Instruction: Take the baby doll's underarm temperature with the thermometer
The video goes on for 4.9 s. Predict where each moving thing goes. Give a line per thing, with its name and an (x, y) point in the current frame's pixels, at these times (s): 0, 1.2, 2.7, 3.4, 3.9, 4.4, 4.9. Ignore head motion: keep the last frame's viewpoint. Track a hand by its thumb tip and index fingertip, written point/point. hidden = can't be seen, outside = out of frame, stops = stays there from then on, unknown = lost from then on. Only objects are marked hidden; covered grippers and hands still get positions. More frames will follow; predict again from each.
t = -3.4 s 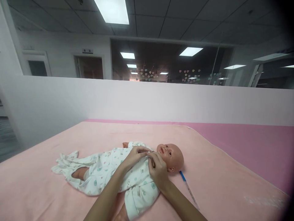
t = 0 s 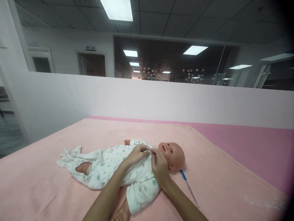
left hand: (149, 153)/(153, 152) (148, 155)/(153, 151) (138, 153)/(139, 150) (139, 155)/(141, 151) (139, 159)/(142, 151) stops
right hand: (154, 155)/(150, 150) (153, 156)/(149, 150) (144, 159)/(142, 160) (142, 157)/(140, 159) stops

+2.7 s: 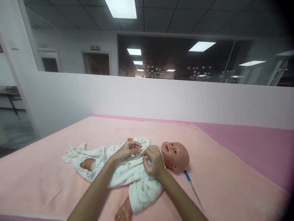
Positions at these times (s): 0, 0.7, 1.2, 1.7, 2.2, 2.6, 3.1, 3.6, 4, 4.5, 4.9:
left hand: (141, 152)/(142, 148) (141, 153)/(144, 149) (141, 158)/(144, 150) (141, 157)/(145, 152) (142, 157)/(145, 151) (142, 160)/(144, 153) (143, 160)/(144, 152) (143, 160)/(145, 151) (142, 159)/(144, 151) (134, 157)/(138, 152) (132, 154)/(135, 154)
right hand: (146, 158)/(145, 158) (145, 155)/(143, 157) (145, 154)/(144, 155) (145, 154)/(144, 156) (145, 154)/(144, 156) (145, 155)/(144, 156) (145, 154)/(144, 156) (146, 154)/(144, 155) (144, 158)/(142, 156) (145, 156)/(143, 157) (142, 156)/(137, 154)

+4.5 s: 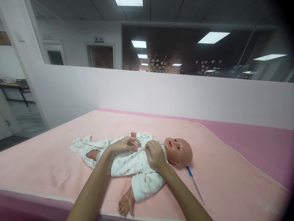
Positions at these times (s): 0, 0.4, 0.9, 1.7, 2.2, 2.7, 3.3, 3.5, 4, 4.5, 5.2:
thermometer with blue tip: (196, 185) (196, 185) (196, 185) (196, 185) (196, 185) (196, 185) (196, 185) (196, 185) (196, 185) (157, 149) (153, 141)
left hand: (137, 150)/(141, 146) (135, 147)/(138, 148) (135, 150)/(137, 145) (131, 158)/(139, 147) (132, 156)/(137, 149) (132, 156)/(138, 148) (133, 150)/(137, 144) (132, 150)/(136, 145) (140, 143)/(144, 142) (142, 151)/(145, 142) (141, 143)/(144, 140)
right hand: (148, 149)/(146, 150) (144, 149)/(140, 147) (136, 154)/(135, 153) (136, 153)/(135, 154) (139, 152)/(137, 155) (136, 154)/(134, 153) (136, 153)/(133, 153) (143, 153)/(137, 151) (203, 196)/(203, 197) (175, 153)/(170, 152) (168, 139)/(167, 136)

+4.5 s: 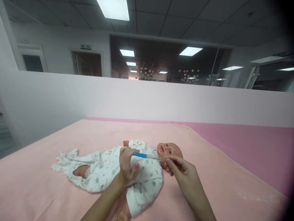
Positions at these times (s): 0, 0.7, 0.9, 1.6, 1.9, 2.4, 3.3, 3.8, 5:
thermometer with blue tip: (151, 157) (147, 150) (147, 153) (166, 114) (155, 129) (192, 190) (187, 190) stops
left hand: (136, 160)/(139, 151) (134, 152)/(138, 149) (135, 153)/(139, 150) (144, 155)/(147, 151) (145, 154)/(147, 155) (149, 150)/(147, 154) (147, 152)/(149, 153) (149, 153)/(150, 153) (150, 153)/(152, 152)
right hand: (167, 159)/(163, 158) (160, 146)/(159, 142) (156, 144)/(152, 148) (159, 106)/(160, 119) (157, 117)/(156, 132) (192, 190)/(184, 188) (151, 153)/(146, 146) (151, 154)/(148, 151) (153, 153)/(148, 151)

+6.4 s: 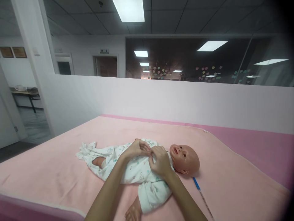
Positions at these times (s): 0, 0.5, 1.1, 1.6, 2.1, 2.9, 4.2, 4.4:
left hand: (151, 156)/(151, 151) (150, 154)/(153, 143) (149, 153)/(152, 143) (149, 153)/(152, 144) (149, 152)/(151, 142) (148, 152)/(151, 144) (139, 155)/(143, 141) (139, 155)/(144, 141)
right hand: (153, 156)/(151, 156) (152, 157)/(150, 156) (151, 157)/(150, 156) (151, 154)/(151, 154) (150, 153)/(149, 151) (150, 154)/(146, 154) (141, 158)/(139, 159) (139, 159)/(139, 159)

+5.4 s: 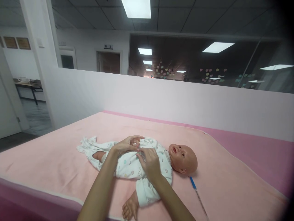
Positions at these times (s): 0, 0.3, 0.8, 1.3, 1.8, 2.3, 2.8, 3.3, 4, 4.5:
thermometer with blue tip: (200, 199) (200, 199) (200, 199) (197, 193) (222, 181) (171, 148) (167, 142) (161, 141) (159, 140) hidden
left hand: (139, 151)/(144, 139) (139, 152)/(145, 139) (149, 140)/(149, 137) (162, 147)/(162, 151) (165, 158)/(164, 150) (156, 138)/(154, 143) (158, 138)/(157, 143) (159, 140)/(158, 144) (143, 141)/(145, 139) (144, 145)/(146, 133)
right hand: (139, 154)/(139, 151) (140, 153)/(139, 151) (151, 155)/(148, 151) (196, 193)/(198, 197) (224, 180)/(221, 185) (173, 146)/(172, 152) (169, 141)/(168, 146) (163, 142)/(162, 142) (164, 143)/(158, 141) (163, 150)/(163, 147)

